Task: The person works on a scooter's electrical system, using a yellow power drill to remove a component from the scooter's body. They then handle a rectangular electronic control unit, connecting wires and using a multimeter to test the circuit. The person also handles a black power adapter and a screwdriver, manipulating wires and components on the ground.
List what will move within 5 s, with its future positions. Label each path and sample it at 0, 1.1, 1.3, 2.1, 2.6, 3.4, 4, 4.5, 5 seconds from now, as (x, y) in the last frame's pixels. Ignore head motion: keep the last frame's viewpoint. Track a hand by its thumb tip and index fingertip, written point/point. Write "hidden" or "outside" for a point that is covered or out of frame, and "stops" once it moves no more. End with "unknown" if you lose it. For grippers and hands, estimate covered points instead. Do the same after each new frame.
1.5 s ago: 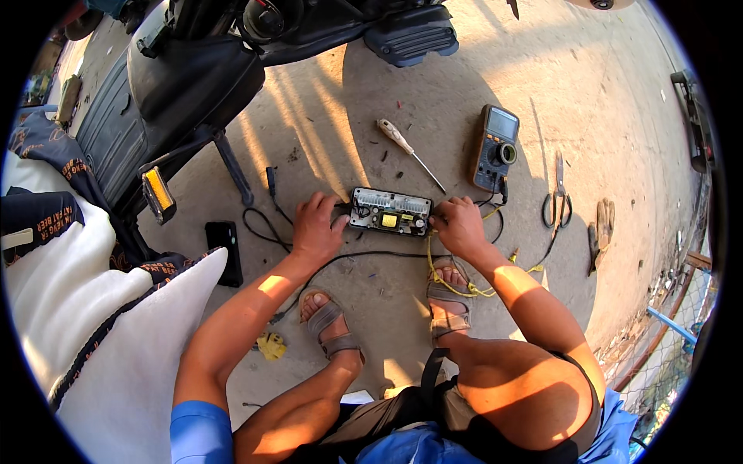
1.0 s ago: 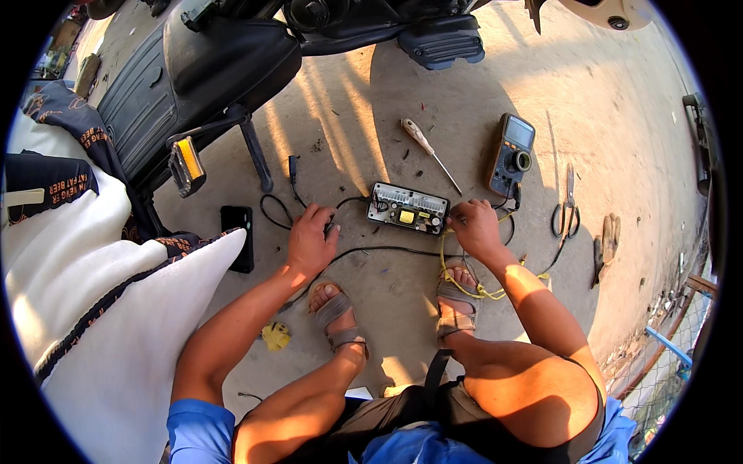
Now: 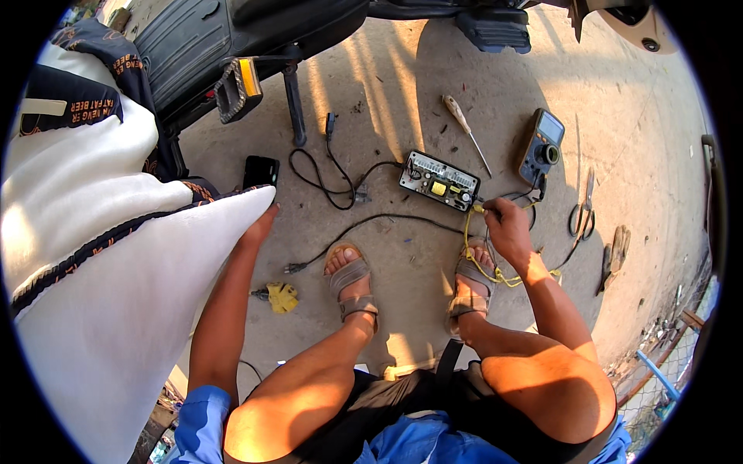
black plastic charger cover: (260, 180) (405, 236) (412, 239) (413, 252) (418, 249) (436, 243) (441, 237) (441, 235) (431, 239)
small round green sticker: hidden (400, 225) (410, 223) (397, 238) (373, 242) (326, 224) (303, 216) stops
left hand: (277, 205)/(260, 189) (403, 272)/(387, 218) (413, 275)/(396, 224) (394, 243)/(385, 242) (368, 249)/(362, 251) (332, 226)/(332, 222) (370, 240)/(370, 234) stops
right hand: (490, 213)/(489, 208) (406, 258)/(401, 214) (414, 254)/(402, 215) (404, 265)/(416, 225) (422, 246)/(409, 235) (461, 222)/(407, 232) (464, 216)/(411, 226) (464, 216)/(412, 226) (437, 249)/(419, 221)

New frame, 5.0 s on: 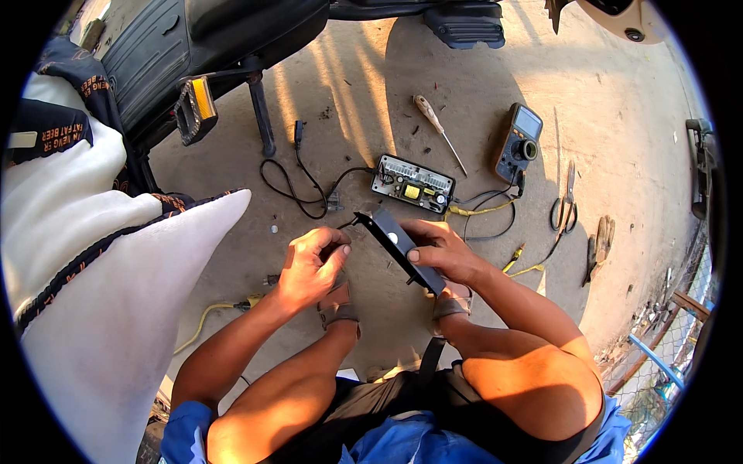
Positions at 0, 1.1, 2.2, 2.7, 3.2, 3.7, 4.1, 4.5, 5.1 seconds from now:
black plastic charger cover: (401, 251) (437, 202) (475, 174) (475, 174) (475, 174) (475, 174) (475, 174) (475, 173) (481, 173)
right hand: (411, 257)/(392, 228) (441, 206)/(431, 186) (510, 161)/(458, 157) (507, 166)/(460, 157) (511, 164)/(457, 156) (509, 162)/(455, 155) (508, 163)/(457, 155) (507, 164)/(457, 154) (513, 163)/(463, 154)

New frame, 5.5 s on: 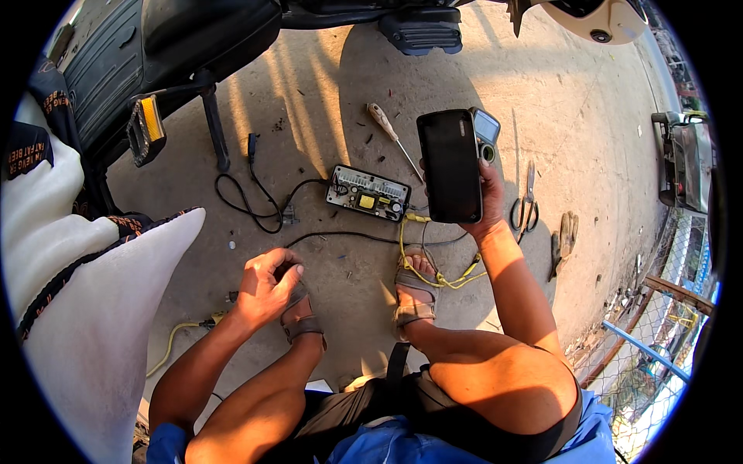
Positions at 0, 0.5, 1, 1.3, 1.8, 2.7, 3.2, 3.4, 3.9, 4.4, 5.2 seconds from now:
black plastic charger cover: (450, 166) (447, 167) (444, 168) (443, 168) (432, 172) (406, 177) (367, 192) stops

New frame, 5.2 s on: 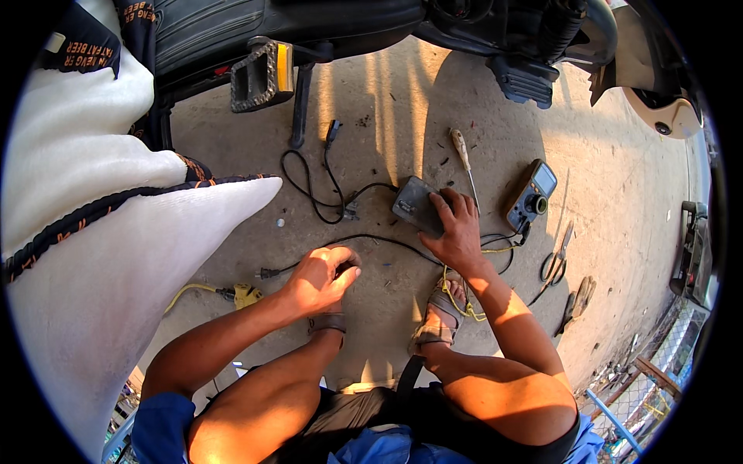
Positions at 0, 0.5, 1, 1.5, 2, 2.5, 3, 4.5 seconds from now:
black plastic charger cover: (425, 208) (425, 207) (425, 208) (424, 208) (424, 207) (424, 207) (426, 193) (407, 195)
charger base with circuit board and cords: (421, 213) (423, 213) (421, 214) (420, 214) (420, 213) (420, 212) (420, 199) (396, 209)
left hand: (356, 272)/(354, 263) (400, 214)/(390, 202) (399, 206)/(385, 210) (400, 204)/(385, 210) (400, 206)/(385, 208) (400, 205)/(383, 212) (429, 216)/(424, 218) (405, 169)/(405, 177)
right hand: (428, 234)/(435, 194) (429, 235)/(447, 188) (427, 236)/(446, 190) (426, 236)/(444, 189) (425, 238)/(444, 190) (423, 238)/(444, 188) (418, 230)/(454, 180) (426, 185)/(414, 205)

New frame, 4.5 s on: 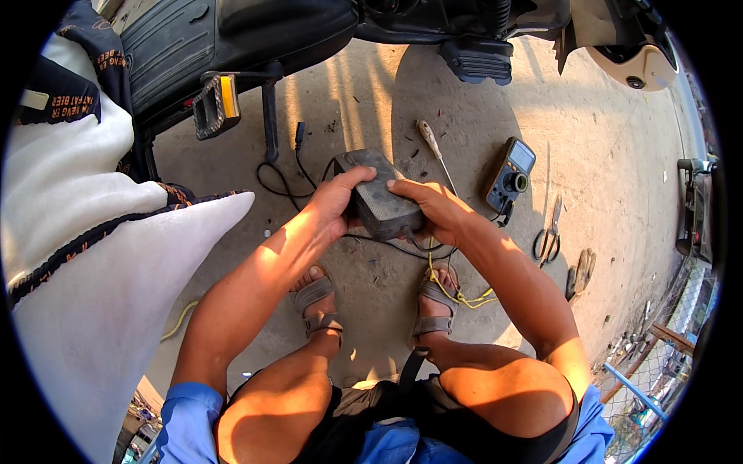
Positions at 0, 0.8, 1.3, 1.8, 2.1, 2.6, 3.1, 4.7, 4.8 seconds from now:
black plastic charger cover: (377, 191) (354, 175) (354, 174) (352, 177) (352, 175) (361, 199) (363, 202) (387, 184) (387, 182)
charger base with circuit board and cords: (371, 206) (351, 182) (352, 181) (349, 182) (350, 179) (347, 209) (350, 214) (374, 192) (374, 190)
left hand: (371, 167)/(375, 174) (343, 160)/(349, 168) (338, 160)/(349, 161) (336, 163)/(344, 162) (335, 163)/(346, 156) (346, 230)/(353, 183) (357, 245)/(359, 205) (372, 222)/(345, 181) (374, 221)/(342, 182)
right hand: (392, 180)/(385, 201) (392, 229)/(405, 238) (391, 222)/(385, 243) (386, 230)/(399, 236) (387, 238)/(389, 248) (363, 240)/(387, 190) (369, 246)/(388, 192) (380, 226)/(406, 191) (381, 221)/(409, 189)

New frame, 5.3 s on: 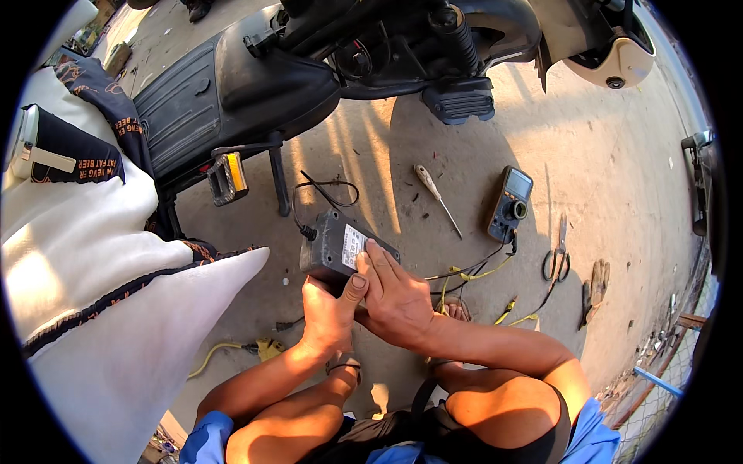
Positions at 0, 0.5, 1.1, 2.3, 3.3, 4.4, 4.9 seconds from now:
black plastic charger cover: (337, 267) (336, 286) (336, 297) (302, 298) (320, 291) (334, 289) (336, 289)
charger base with circuit board and cords: (351, 252) (344, 279) (341, 292) (305, 293) (324, 287) (342, 288) (343, 288)
small screw: hidden hidden hidden (449, 173) (374, 218) (349, 243) (354, 244)
left hand: (367, 275)/(361, 263) (336, 280)/(338, 263) (345, 293)/(337, 272) (302, 300)/(297, 275) (326, 289)/(314, 263) (350, 291)/(331, 262) (354, 292)/(334, 263)
right hand: (358, 298)/(365, 254) (364, 279)/(376, 254) (358, 294)/(369, 287) (448, 174)/(450, 175) (379, 223)/(382, 218) (359, 250)/(356, 241) (362, 249)/(365, 241)

